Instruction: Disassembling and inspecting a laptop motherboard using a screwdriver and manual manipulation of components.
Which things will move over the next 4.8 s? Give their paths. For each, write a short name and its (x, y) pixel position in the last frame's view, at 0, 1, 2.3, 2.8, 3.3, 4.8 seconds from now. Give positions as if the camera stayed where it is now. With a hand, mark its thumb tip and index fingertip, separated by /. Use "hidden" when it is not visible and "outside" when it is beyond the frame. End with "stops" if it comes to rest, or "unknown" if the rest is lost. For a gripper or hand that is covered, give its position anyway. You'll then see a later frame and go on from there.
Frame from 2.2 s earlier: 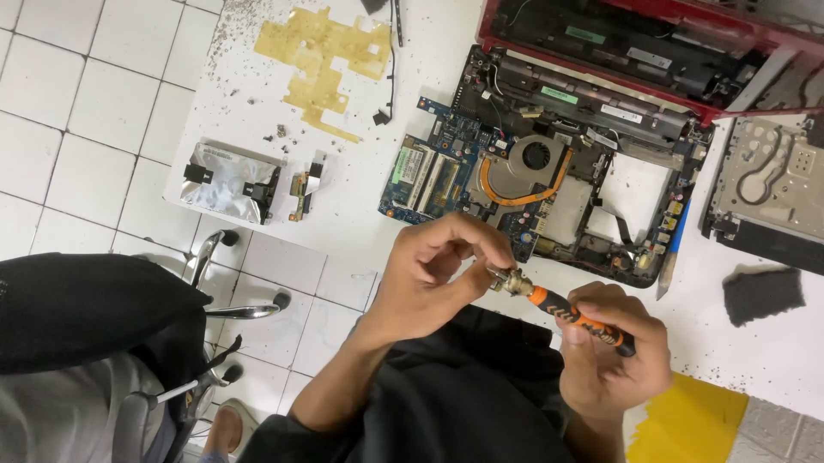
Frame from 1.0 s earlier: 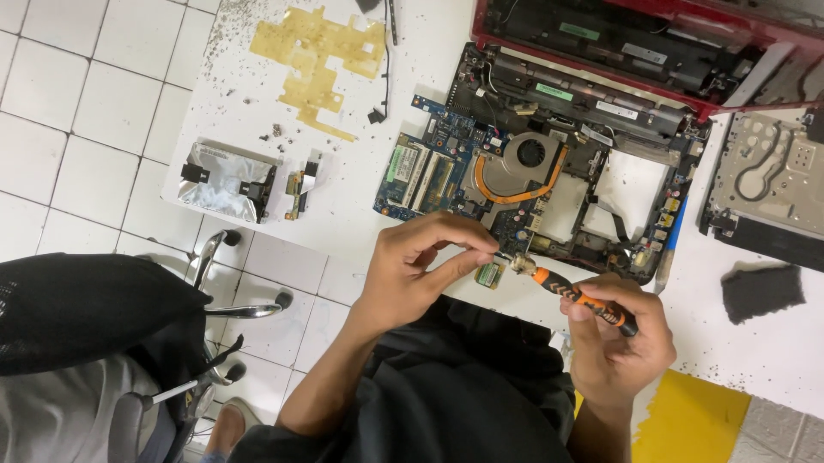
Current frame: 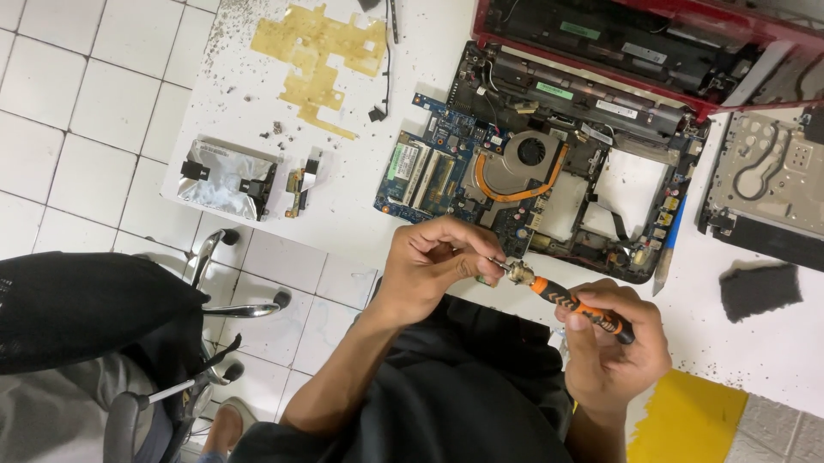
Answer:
orange and black screwdriver: (564, 298) (558, 288) (528, 199) (518, 199) (495, 195) hidden
left hand: (492, 266)/(489, 255) (492, 261)/(485, 248) (465, 232)/(469, 215) (464, 232)/(470, 215) (471, 237)/(469, 219) (455, 246)/(466, 218)
right hand: (577, 310)/(587, 301) (567, 305)/(573, 287) (530, 194)/(528, 192) (512, 199)/(514, 194) (477, 211)/(487, 196) (513, 197)/(507, 213)

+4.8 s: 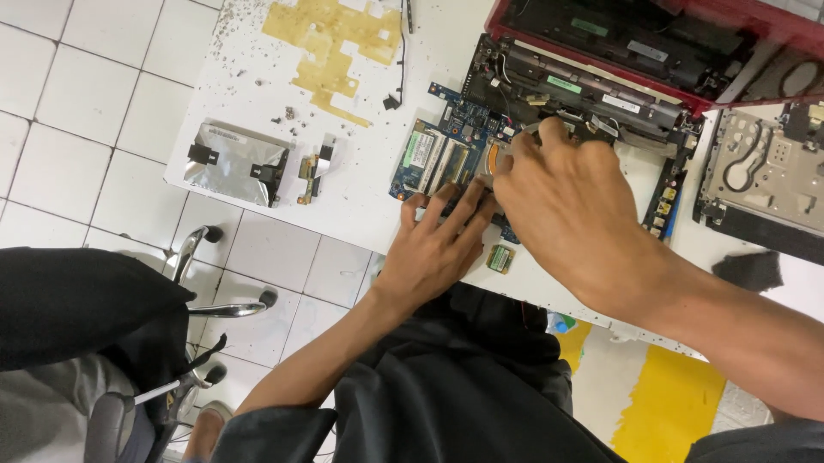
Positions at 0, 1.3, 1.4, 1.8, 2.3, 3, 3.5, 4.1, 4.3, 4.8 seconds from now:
right hand: (544, 172)/(537, 188) (553, 172)/(530, 210) (519, 172)/(542, 217) (527, 189)/(540, 202) (514, 194)/(536, 204) (512, 189)/(523, 193) (511, 191)/(522, 184) (510, 174)/(520, 188) (552, 195)/(513, 174) (529, 172)/(532, 177)

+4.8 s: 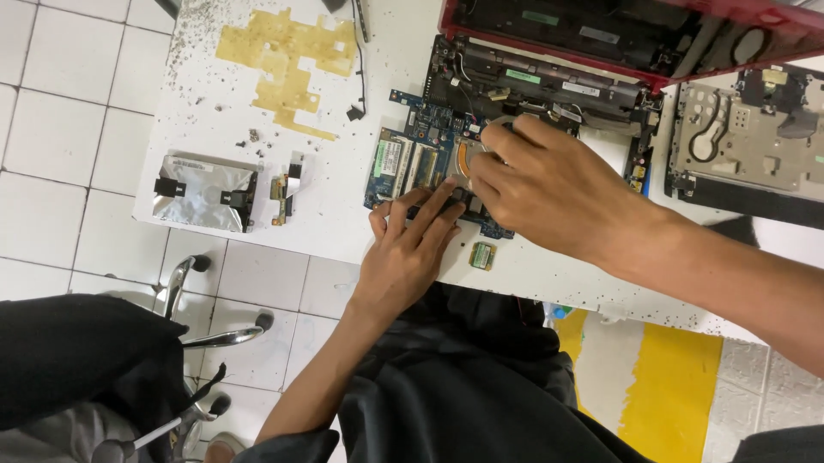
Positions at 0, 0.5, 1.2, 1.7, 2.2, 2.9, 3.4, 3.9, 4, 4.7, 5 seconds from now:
orange and black screwdriver: hidden hidden hidden (651, 127) (735, 229) (713, 234) (695, 237) stops
blue and silver precision screwdriver: (648, 185) (648, 185) (648, 185) (648, 185) (648, 185) (665, 186) (740, 210) (568, 166) (549, 165) (524, 177) (514, 175)
left hand: (456, 219)/(459, 206) (453, 222)/(457, 203) (458, 221)/(461, 205) (462, 223)/(471, 186) (469, 219)/(477, 187) (471, 219)/(464, 198) (471, 218)/(467, 194) (465, 220)/(464, 193) stops
right hand: (498, 168)/(501, 173) (500, 180)/(481, 176) (535, 167)/(536, 206) (629, 151)/(661, 168) (700, 236)/(711, 253) (654, 216)/(662, 229) (729, 239)/(708, 246) (533, 176)/(527, 170) (521, 176)/(515, 168) (510, 182)/(495, 183) (502, 185)/(503, 191)

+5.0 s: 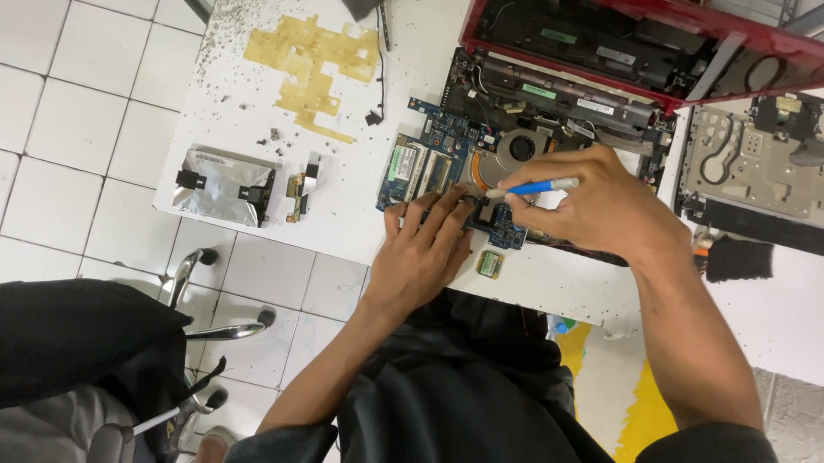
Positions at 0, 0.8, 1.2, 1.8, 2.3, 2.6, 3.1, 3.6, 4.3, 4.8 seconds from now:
blue and silver precision screwdriver: (525, 189) (505, 177) (510, 185) (506, 189) (507, 185) (509, 186) (511, 186) (510, 183) stops
left hand: (471, 231)/(471, 205) (469, 233)/(468, 204) (470, 231)/(468, 202) (468, 231)/(468, 203) (465, 231)/(468, 203) (465, 232)/(467, 204) (465, 233)/(467, 205) (467, 232)/(471, 202) (468, 234)/(472, 203) (500, 214)/(505, 152)
right hand: (513, 198)/(513, 204) (493, 194)/(503, 187) (497, 204)/(486, 186) (487, 206)/(491, 205) (488, 204)/(491, 201) (488, 204)/(490, 205) (490, 202)/(490, 202) (491, 205)/(490, 202) (488, 202)/(488, 204) (487, 200)/(495, 203)

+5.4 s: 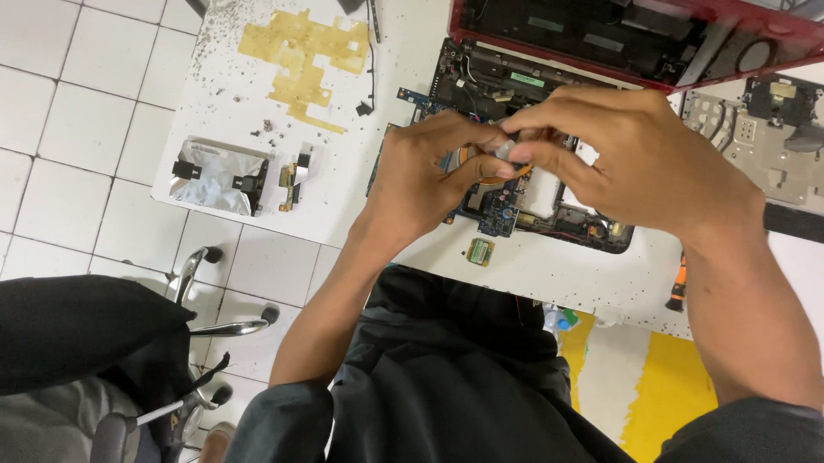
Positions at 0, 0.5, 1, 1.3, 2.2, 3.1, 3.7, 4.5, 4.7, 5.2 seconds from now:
blue and silver precision screwdriver: (503, 154) (500, 164) (493, 166) (488, 166) hidden hidden hidden (714, 253) (700, 256) (674, 256)
left hand: (511, 166)/(509, 151) (504, 181)/(505, 154) (501, 186)/(492, 158) (473, 179)/(471, 153) (447, 182)/(457, 174) (445, 180)/(456, 171) (420, 194)/(459, 173) (438, 209)/(475, 183) (451, 202)/(470, 176) (444, 233)/(471, 179)
right hand: (517, 157)/(506, 131) (596, 127)/(613, 177) (588, 155)/(519, 166) (627, 164)/(542, 163) (497, 176)/(495, 182) (504, 164)/(516, 209) (526, 159)/(529, 170) (698, 244)/(697, 234) (686, 242)/(680, 237) (658, 241)/(650, 242)

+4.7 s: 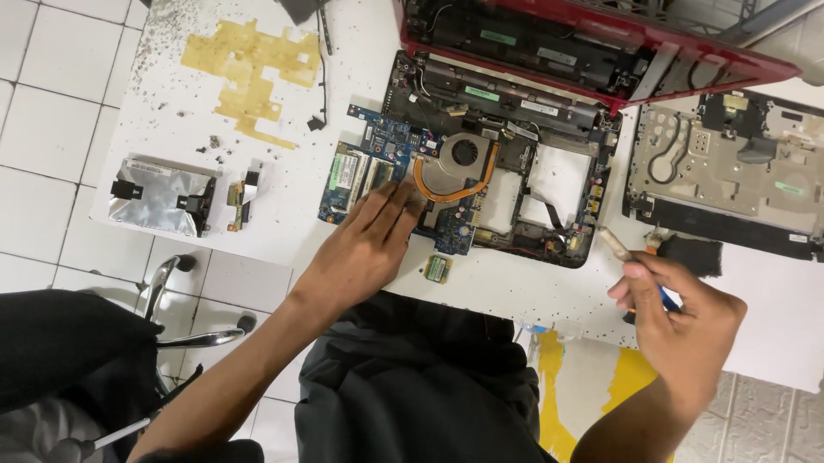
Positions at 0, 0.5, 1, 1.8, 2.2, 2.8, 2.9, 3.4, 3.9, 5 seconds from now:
blue and silver precision screwdriver: (648, 279) (622, 279) (603, 287) (512, 245) (505, 248) (506, 248) (507, 248) (494, 254) (520, 236) (459, 225)
left hand: (400, 225)/(418, 199) (396, 256)/(420, 201) (406, 232)/(417, 197) (396, 223)/(422, 187) (423, 189)/(425, 196) (426, 188)/(424, 193) (427, 192)/(422, 197) (420, 216)/(419, 220) (349, 178)/(327, 110) (191, 153)/(191, 146)
right hand: (633, 265)/(629, 260) (606, 264)/(600, 264) (584, 274)/(577, 271) (471, 249)/(479, 218) (471, 245)/(476, 221) (471, 244)/(478, 220) (470, 245)/(477, 220) (465, 254)/(469, 236) (521, 243)/(496, 213) (458, 227)/(449, 213)

